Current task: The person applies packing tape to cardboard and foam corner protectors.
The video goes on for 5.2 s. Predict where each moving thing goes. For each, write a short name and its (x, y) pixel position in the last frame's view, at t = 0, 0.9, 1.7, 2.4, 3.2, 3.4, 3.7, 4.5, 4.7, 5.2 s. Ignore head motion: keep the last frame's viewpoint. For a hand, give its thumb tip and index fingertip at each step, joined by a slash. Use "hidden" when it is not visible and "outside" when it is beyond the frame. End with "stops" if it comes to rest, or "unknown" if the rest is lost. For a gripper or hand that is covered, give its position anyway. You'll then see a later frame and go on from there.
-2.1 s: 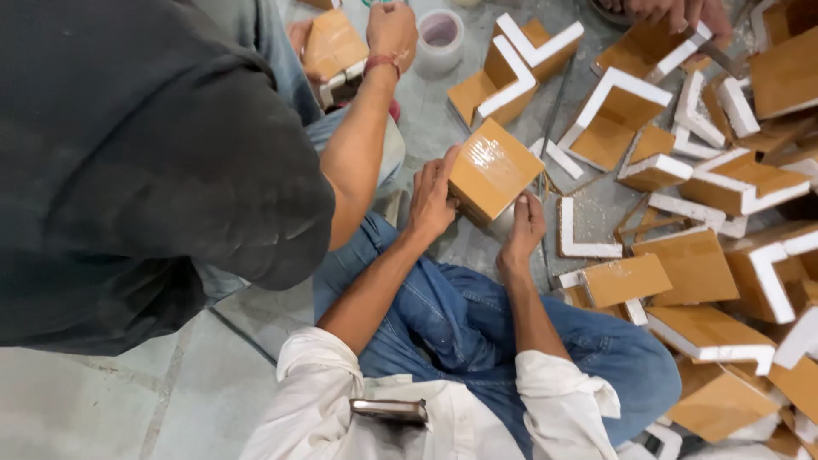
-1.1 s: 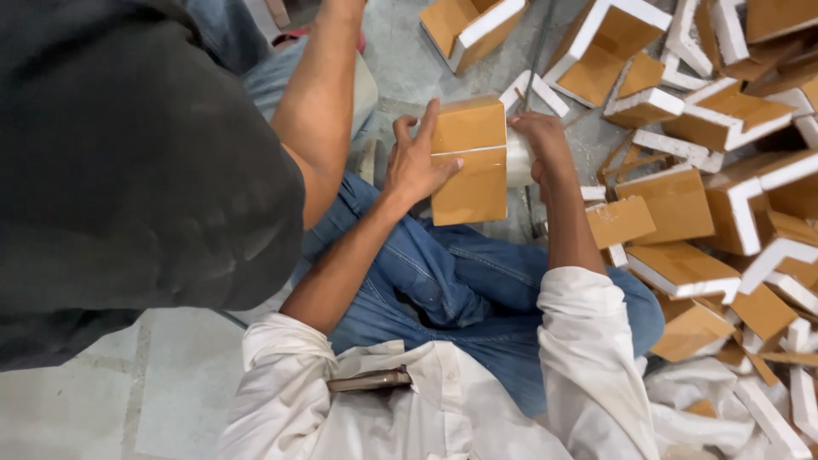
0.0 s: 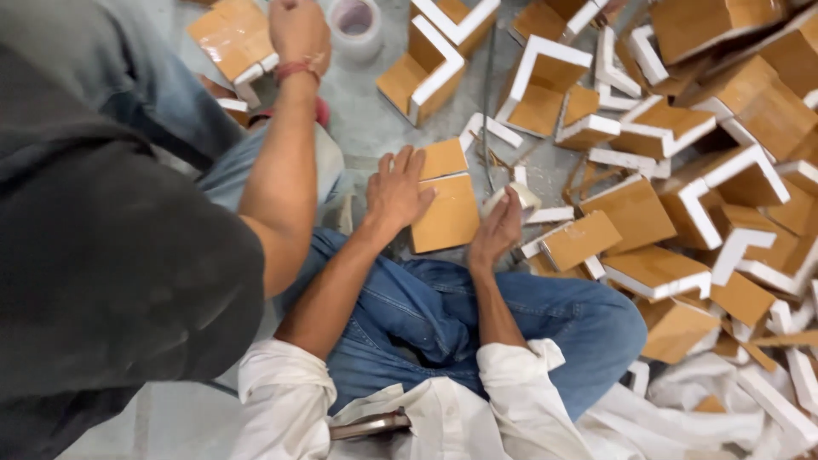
cardboard and foam corner protector: (441, 195) (433, 174) (436, 180) (431, 174) (435, 179) (433, 181) (430, 183) (419, 184) (416, 192) (420, 186)
roll of clear packing tape: (513, 204) (501, 160) (504, 171) (505, 161) (480, 248) (480, 249) (477, 250) (476, 233) (470, 212) (454, 181)
left hand: (435, 195)/(418, 152) (443, 236)/(418, 149) (449, 228)/(437, 144) (446, 236)/(425, 150) (451, 221)/(426, 149) (446, 213)/(425, 149) (445, 215)/(416, 142) (444, 219)/(402, 138) (448, 220)/(395, 139) (447, 218)/(387, 138)
right hand: (505, 200)/(507, 189) (499, 155)/(496, 144) (502, 170)/(500, 158) (510, 150)/(507, 140) (475, 232)/(471, 219) (475, 232)/(472, 221) (472, 229)/(469, 222) (447, 179)/(447, 175) (425, 143)/(431, 141) (397, 113)/(401, 114)

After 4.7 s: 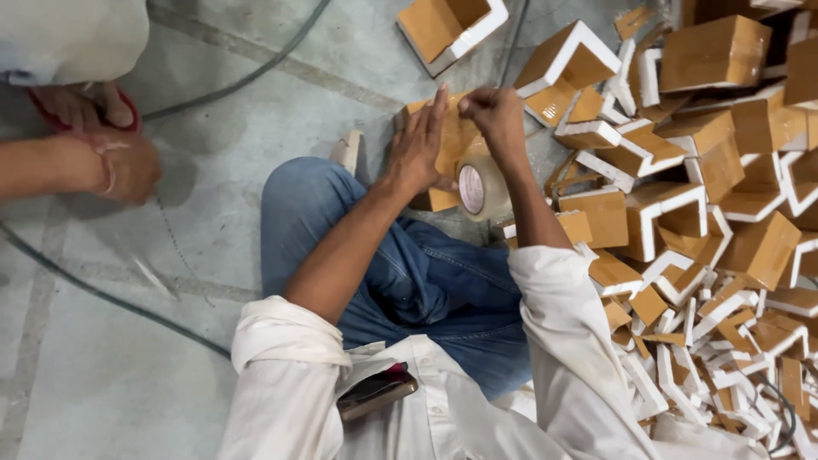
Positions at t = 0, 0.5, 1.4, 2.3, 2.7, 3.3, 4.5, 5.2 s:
cardboard and foam corner protector: (437, 151) (445, 147) (445, 136) (443, 139) (443, 143) (441, 140) (445, 140) (440, 121)
roll of clear packing tape: (482, 188) (477, 153) (475, 143) (479, 137) (474, 146) (475, 143) (478, 137) (479, 125)
left hand: (455, 189)/(440, 87) (457, 188)/(432, 84) (454, 174)/(450, 136) (445, 175)/(471, 148) (447, 186)/(470, 155) (456, 182)/(473, 146) (448, 173)/(473, 148) (456, 165)/(449, 103)
right hand: (463, 103)/(466, 104) (436, 58)/(438, 61) (429, 46)/(432, 52) (429, 39)/(430, 44) (432, 42)/(430, 42) (426, 92)/(424, 91) (487, 32)/(473, 44) (454, 145)/(492, 107)

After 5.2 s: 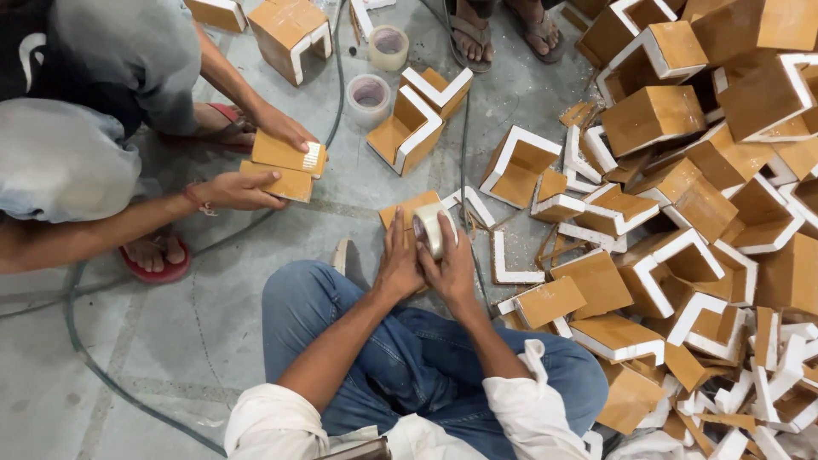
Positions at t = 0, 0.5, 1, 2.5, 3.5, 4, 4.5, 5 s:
cardboard and foam corner protector: (412, 233) (411, 232) (382, 228) (394, 229) (398, 240) (397, 245) (394, 244) (393, 238)
roll of clear packing tape: (435, 229) (433, 230) (407, 221) (434, 273) (438, 294) stops
left hand: (437, 265)/(415, 218) (413, 253)/(403, 217) (406, 276)/(377, 213) (414, 278)/(368, 212) (421, 193)/(413, 193) (425, 196)/(416, 204) (435, 217)/(408, 221) (432, 205)/(414, 215)
right hand: (420, 249)/(439, 213) (421, 250)/(448, 225) (398, 246)/(421, 212) (424, 281)/(438, 246) (427, 306)/(453, 251) (424, 306)/(458, 257) (421, 305)/(457, 261) (429, 310)/(449, 259)

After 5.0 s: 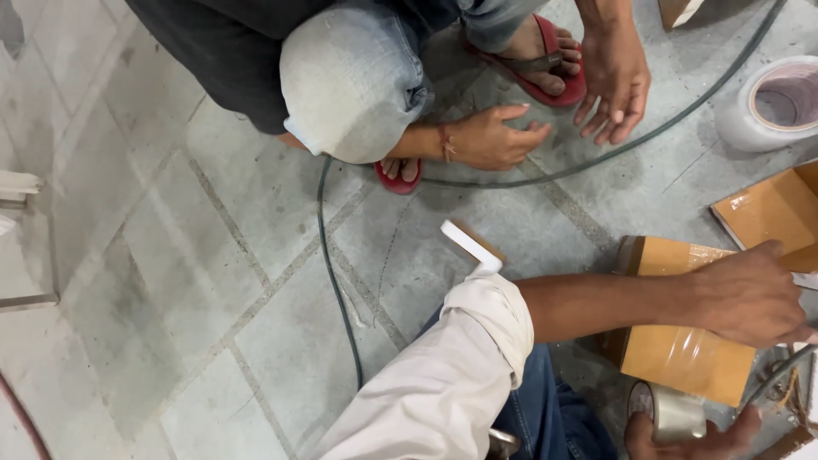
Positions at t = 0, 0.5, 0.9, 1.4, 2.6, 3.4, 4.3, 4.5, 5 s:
cardboard and foam corner protector: (688, 319) (675, 323) (676, 330) (688, 341) (673, 306) (687, 324) (718, 328) (705, 335) (687, 310)
roll of clear packing tape: (667, 414) (663, 403) (666, 412) (701, 434) (746, 345) (770, 333) hidden hidden hidden
left hand: (805, 341)/(753, 323) (790, 333)/(746, 327) (792, 368)/(736, 331) (815, 358)/(751, 338) (742, 230)/(737, 241) (672, 366)/(684, 272) (682, 373)/(681, 279) (670, 387)/(710, 318) (702, 359)/(789, 364)
right hand: (645, 417)/(738, 403) (637, 409)/(728, 382) (643, 418)/(733, 388) (684, 443)/(764, 413) (720, 353)/(788, 323) (735, 354)/(787, 311) (670, 368)/(772, 358) (648, 360)/(740, 341) (669, 367)/(808, 366)

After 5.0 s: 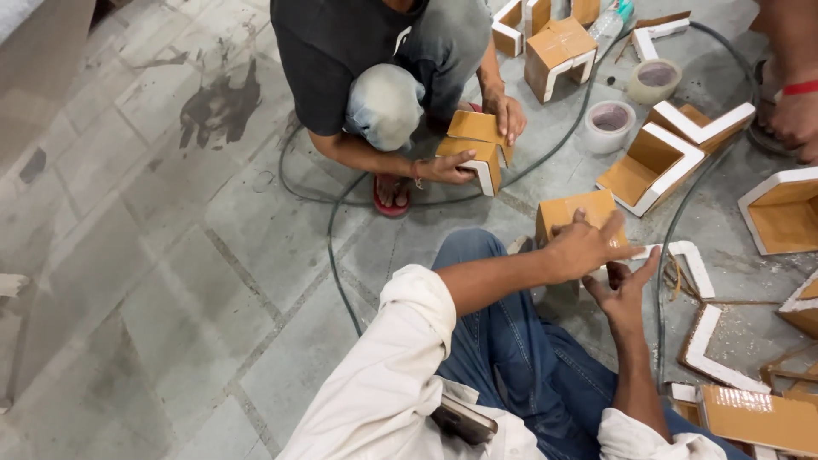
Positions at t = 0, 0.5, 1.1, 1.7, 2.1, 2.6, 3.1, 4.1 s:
cardboard and foam corner protector: (579, 230) (573, 235) (563, 218) (550, 187) (593, 228) (592, 240) (587, 240) (578, 249)
roll of clear packing tape: hidden hidden (552, 290) (623, 355) (624, 364) (618, 359) (610, 355) (592, 309)
left hand: (598, 260)/(640, 241) (602, 280)/(605, 264) (583, 256)/(585, 241) (566, 214)/(573, 199) (568, 198)/(588, 191) (595, 269)/(607, 239) (596, 283)/(599, 264) (608, 219)/(610, 221)
right hand: (585, 280)/(655, 248) (572, 288)/(590, 276) (566, 269)/(561, 260) (634, 348)/(627, 340) (637, 355)/(629, 347) (633, 347)/(624, 341) (621, 344)/(615, 340) (585, 309)/(584, 301)

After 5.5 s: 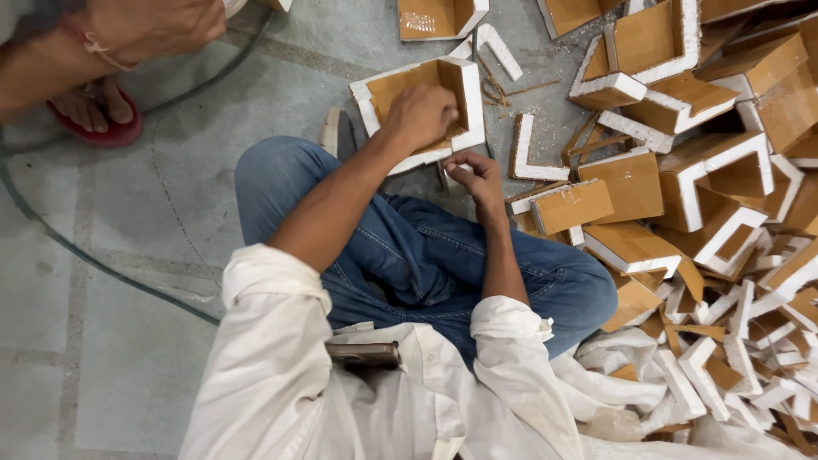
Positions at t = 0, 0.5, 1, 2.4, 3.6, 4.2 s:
cardboard and foam corner protector: (419, 112) (418, 110) (432, 143) (434, 127) (439, 123) (431, 117)
roll of clear packing tape: (458, 174) (467, 176) (476, 158) (469, 183) (487, 173) (447, 76)
left hand: (445, 111)/(445, 111) (436, 147)/(443, 128) (432, 150)/(444, 128) (425, 102)/(439, 43) (452, 44)/(426, 65) (426, 88)/(403, 35)
right hand: (450, 168)/(446, 164) (456, 167)/(458, 159) (469, 166)/(473, 145) (461, 159)/(456, 158) (474, 162)/(478, 142) (445, 19)/(448, 29)

